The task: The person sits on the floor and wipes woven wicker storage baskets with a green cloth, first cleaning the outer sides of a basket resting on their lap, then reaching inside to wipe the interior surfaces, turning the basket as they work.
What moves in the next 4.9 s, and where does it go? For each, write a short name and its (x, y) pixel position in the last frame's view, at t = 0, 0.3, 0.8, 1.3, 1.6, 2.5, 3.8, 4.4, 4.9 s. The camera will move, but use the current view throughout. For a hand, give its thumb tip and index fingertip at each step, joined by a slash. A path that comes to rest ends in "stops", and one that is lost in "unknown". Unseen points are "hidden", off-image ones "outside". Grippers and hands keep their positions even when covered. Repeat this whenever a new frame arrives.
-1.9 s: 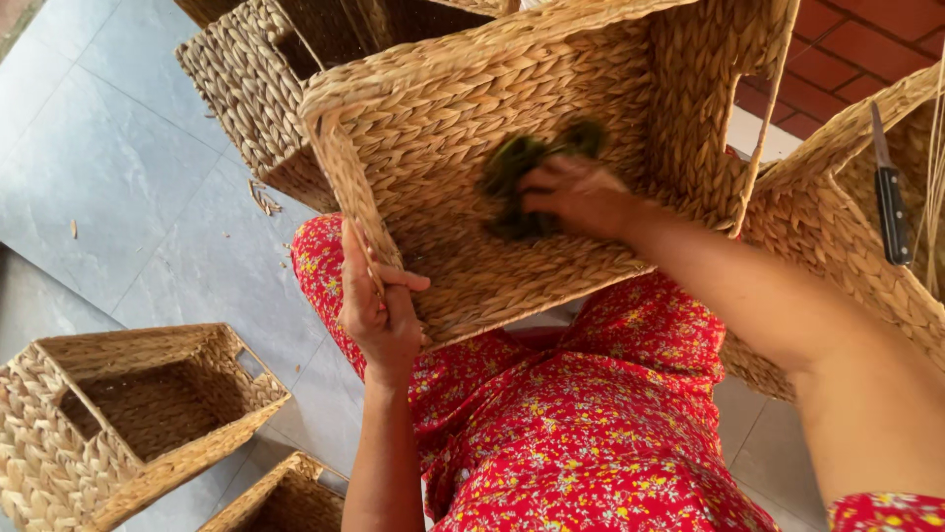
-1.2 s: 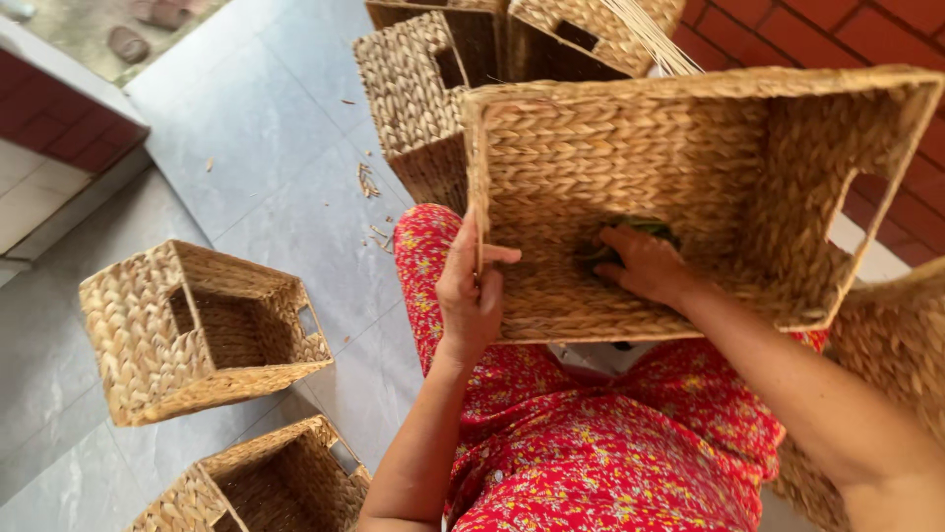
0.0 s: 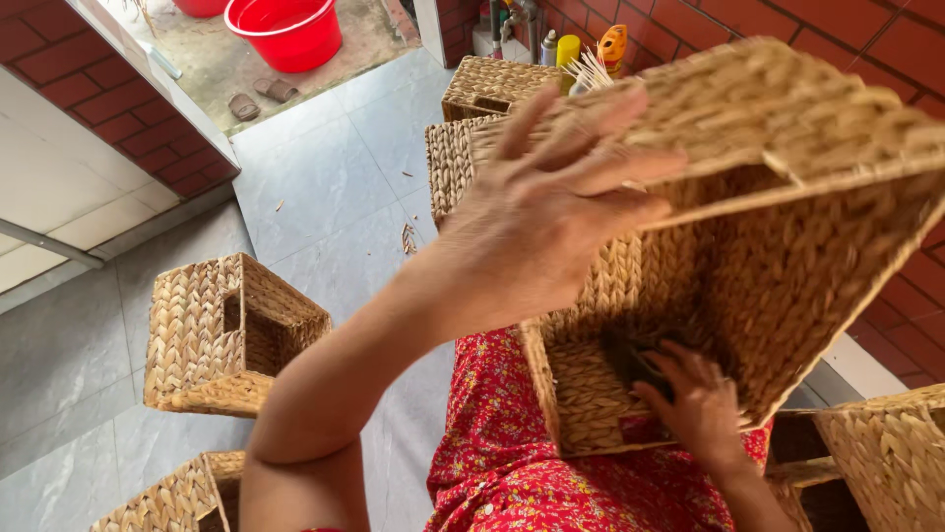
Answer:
large woven wicker basket: (709, 251) (665, 246) (746, 252) (738, 249) (734, 248) (697, 263) (620, 277) (643, 288) (644, 290)
green cloth: (642, 362) (637, 359) (612, 349) (639, 351) (620, 364) (588, 355) (605, 362) stops
left hand: (593, 227)/(662, 219) (553, 206)/(511, 142) (587, 332)/(585, 266) (598, 309)/(602, 236) (581, 326)/(582, 256) (556, 337)/(551, 269) (513, 331)/(486, 277) (532, 328)/(500, 275) (532, 329)/(501, 276)
right hand: (642, 382)/(657, 349) (631, 379)/(646, 350) (561, 369)/(571, 332) (631, 355)/(643, 329) (568, 369)/(570, 347) (587, 389)/(595, 340) unknown

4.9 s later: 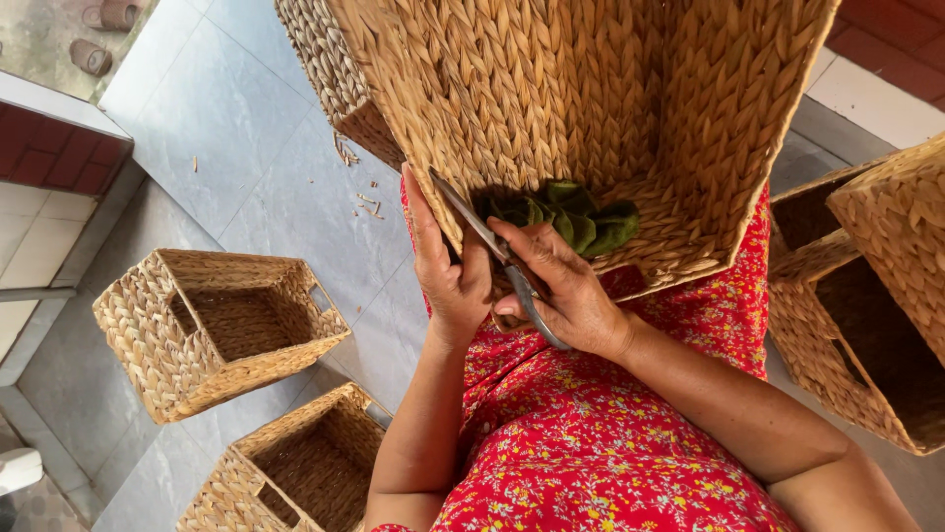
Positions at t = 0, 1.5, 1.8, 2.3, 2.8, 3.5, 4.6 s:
large woven wicker basket: (583, 126) (512, 88) (519, 108) (530, 112) (506, 106) (535, 149) (609, 60)
green cloth: (569, 219) (569, 219) (569, 219) (569, 219) (569, 219) (593, 202) (557, 231)
metal scissors: (506, 260) (699, 238) outside outside hidden hidden hidden
left hand: (469, 222)/(405, 177) (456, 246)/(398, 195) (427, 237)/(370, 196) (422, 235)/(362, 194) (436, 234)/(376, 192) (468, 244)/(402, 204) (476, 225)/(420, 169)
right hand: (497, 314)/(501, 223) (660, 279)/(721, 186) outside outside unknown

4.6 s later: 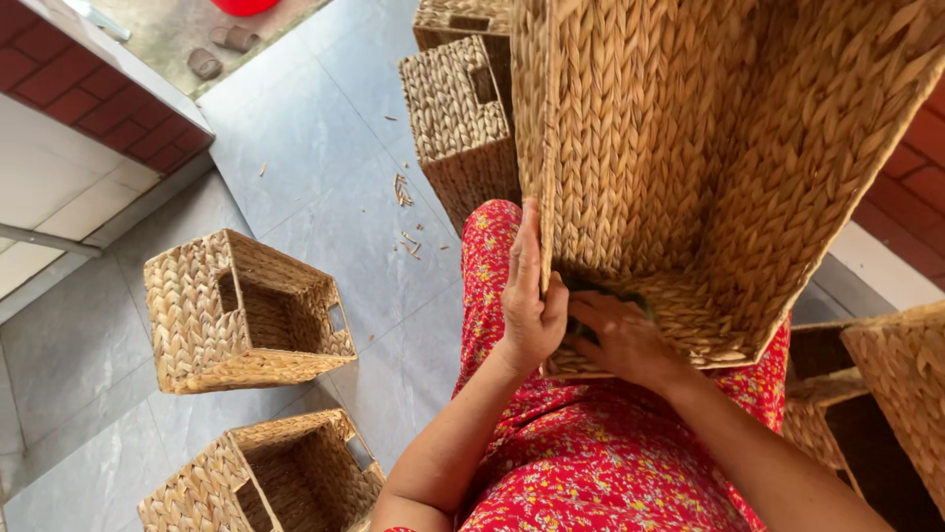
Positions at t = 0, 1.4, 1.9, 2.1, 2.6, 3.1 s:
large woven wicker basket: (701, 170) (713, 159) (724, 162) (721, 161) (708, 151) (711, 139)
green cloth: (598, 307) (605, 283) (630, 282) (604, 288) (642, 277) (635, 273)
left hand: (546, 277)/(522, 215) (547, 263)/(527, 201) (551, 261)/(534, 199) (547, 265)/(529, 202) (562, 321)/(522, 267) (592, 318)/(589, 300)
right hand: (580, 341)/(574, 302) (574, 323)/(575, 297) (610, 309)/(607, 293) (570, 322)/(572, 293) (661, 295)/(673, 274) (652, 291)/(669, 272)

